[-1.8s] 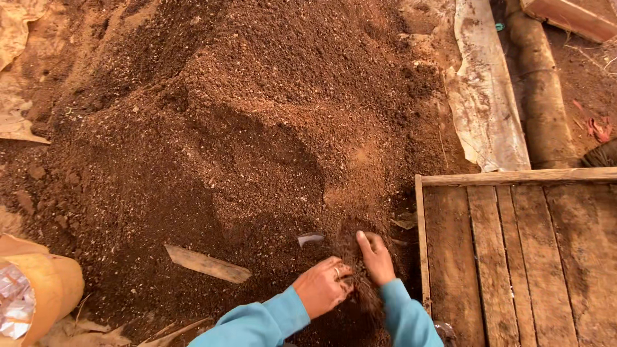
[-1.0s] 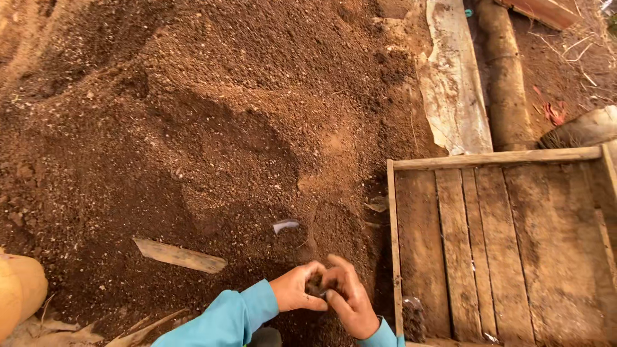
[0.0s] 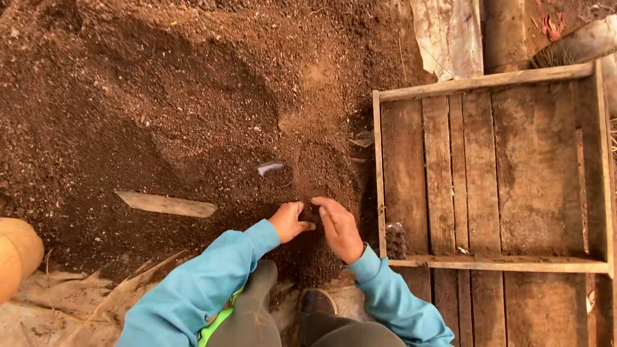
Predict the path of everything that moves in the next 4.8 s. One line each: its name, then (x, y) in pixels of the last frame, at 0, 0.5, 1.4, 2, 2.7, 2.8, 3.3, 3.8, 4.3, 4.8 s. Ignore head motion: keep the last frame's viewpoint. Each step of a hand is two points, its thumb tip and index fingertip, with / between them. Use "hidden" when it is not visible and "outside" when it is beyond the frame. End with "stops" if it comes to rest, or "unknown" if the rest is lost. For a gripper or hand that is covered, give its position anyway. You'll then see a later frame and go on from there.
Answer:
small clear plastic seedling bag: (309, 214) (405, 218) (396, 227) (396, 227) (396, 227) (396, 227) (396, 227) hidden hidden hidden
small clear plastic seedling bag: hidden (277, 168) (322, 213) (319, 213) (309, 222) (307, 221) (307, 223) (395, 217) (394, 219) (393, 221)
small clear plastic seedling bag: hidden hidden hidden hidden hidden hidden hidden (278, 168) (275, 166) (316, 206)
left hand: (316, 225)/(310, 223) (272, 175)/(270, 165) (325, 228)/(319, 229) (318, 220)/(312, 219) (314, 239)/(314, 222) (311, 238)/(315, 224) (314, 236)/(318, 218) (275, 176)/(271, 171) (273, 170)/(267, 173) (320, 216)/(311, 218)
right hand: (322, 211)/(314, 200) (405, 218)/(399, 207) (318, 152)/(317, 158) (331, 170)/(331, 176) (312, 218)/(314, 209) (304, 227)/(306, 222) (315, 229)/(312, 209) (398, 215)/(388, 208) (332, 173)/(335, 147) (327, 184)/(323, 182)

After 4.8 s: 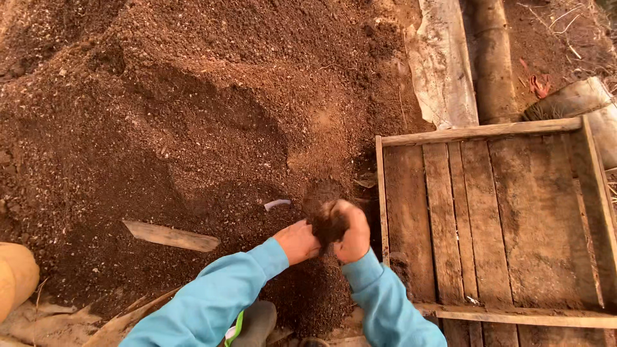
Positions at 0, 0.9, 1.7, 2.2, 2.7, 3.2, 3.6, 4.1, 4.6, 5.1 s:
small clear plastic seedling bag: (321, 241) (319, 248) (308, 255) (309, 250) (378, 239) (389, 246) (398, 251) stops
small clear plastic seedling bag: hidden hidden hidden hidden hidden (282, 200) (318, 248) (318, 236) (318, 247) (309, 256)
left hand: (324, 253)/(315, 254) (319, 257)/(316, 257) (317, 269)/(315, 262) (321, 269)/(312, 263) (296, 229)/(299, 216) (275, 207)/(273, 207) (320, 241)/(323, 243) (330, 248)/(317, 251) (318, 253)/(309, 253) (314, 278)/(316, 260)
right hand: (332, 220)/(328, 218) (326, 260)/(327, 226) (317, 247)/(317, 239) (324, 238)/(316, 231) (375, 254)/(371, 240) (383, 234)/(379, 211) (328, 186)/(327, 192) (328, 198)/(334, 198) (341, 233)/(335, 215) (311, 274)/(313, 267)

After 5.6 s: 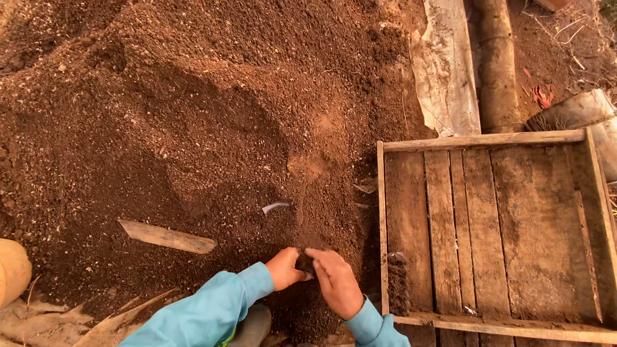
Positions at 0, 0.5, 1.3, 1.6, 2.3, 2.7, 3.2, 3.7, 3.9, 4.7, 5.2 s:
small clear plastic seedling bag: (305, 263) (400, 247) stops
small clear plastic seedling bag: hidden hidden (278, 201) (301, 236) (320, 246) (321, 238) (308, 260) (308, 259) (309, 259) (306, 253) (307, 252)
left hand: (311, 279)/(310, 273) (276, 216)/(281, 207) (274, 204)/(270, 203) (304, 225)/(304, 227) (324, 254)/(321, 252) (321, 249)/(314, 251) (321, 284)/(315, 271) (317, 279)/(315, 267) (311, 277)/(310, 270) (314, 271)/(307, 266) (319, 269)/(313, 262)
right hand: (315, 267)/(312, 247) (403, 246)/(396, 238) (347, 230)/(353, 215) (336, 200)/(332, 197) (323, 193)/(320, 201) (342, 231)/(332, 219) (335, 251)/(338, 234) (329, 237)/(326, 233) (307, 261)/(313, 256) (316, 243)/(316, 239) (322, 241)/(316, 234)

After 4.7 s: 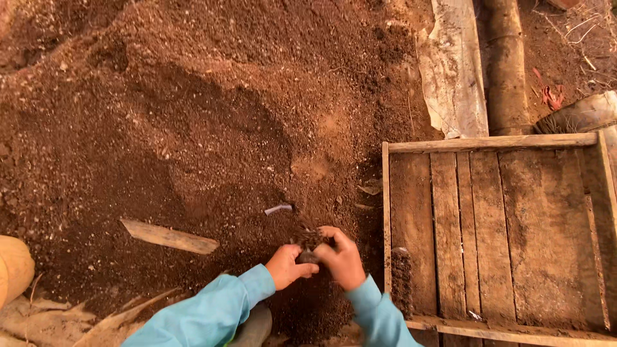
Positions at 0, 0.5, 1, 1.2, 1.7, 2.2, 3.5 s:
small clear plastic seedling bag: (308, 256) (309, 255) (312, 255) (310, 258) (308, 259) (310, 258) (396, 255)
left hand: (315, 274)/(308, 269) (321, 273)/(315, 265) (321, 271)/(320, 266) (322, 273)/(317, 270) (314, 274)/(296, 263) (320, 274)/(319, 271) (286, 212)/(283, 215)
right hand: (318, 246)/(318, 243) (324, 245)/(318, 237) (325, 236)/(318, 237) (323, 258)/(316, 263) (306, 264)/(312, 259) (318, 264)/(316, 243) (383, 289)/(377, 271)

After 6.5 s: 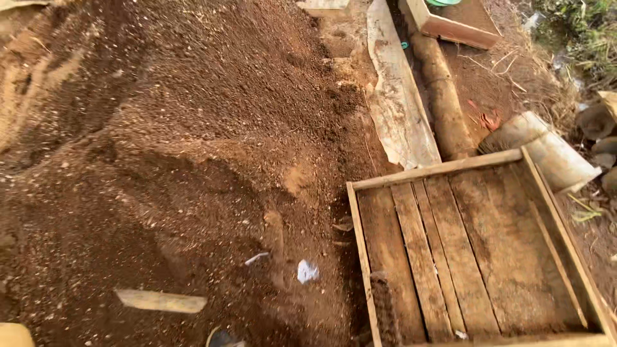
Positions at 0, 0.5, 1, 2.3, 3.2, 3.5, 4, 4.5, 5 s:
small clear plastic seedling bag: (308, 272) (308, 272) (308, 272) (297, 291) (303, 307) (301, 297) (290, 306) (285, 296) (305, 292)

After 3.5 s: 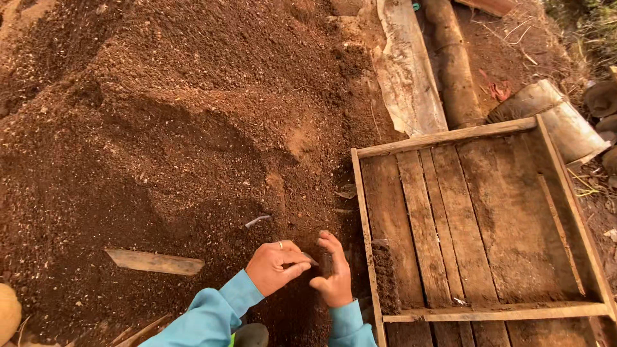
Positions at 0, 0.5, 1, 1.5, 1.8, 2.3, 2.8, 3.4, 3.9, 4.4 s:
small clear plastic seedling bag: (307, 260) (295, 268) (288, 259) (308, 257) (306, 253) (302, 260) (288, 268) (333, 249) (383, 245) hidden
left hand: (309, 269)/(313, 268) (290, 257)/(294, 264) (280, 271)/(285, 269) (310, 266)/(300, 269) (304, 263)/(305, 261) (301, 272)/(302, 271) (293, 281)/(292, 259) (290, 258)/(284, 227) (262, 227)/(258, 225) (259, 214)/(257, 214)
right hand: (313, 288)/(319, 245) (311, 268)/(300, 272) (324, 233)/(325, 212) (326, 215)/(312, 227) (310, 210)/(312, 219) (310, 270)/(313, 239) (305, 243)/(313, 236) (337, 256)/(326, 240) (377, 249)/(374, 229) (365, 291)/(341, 268)

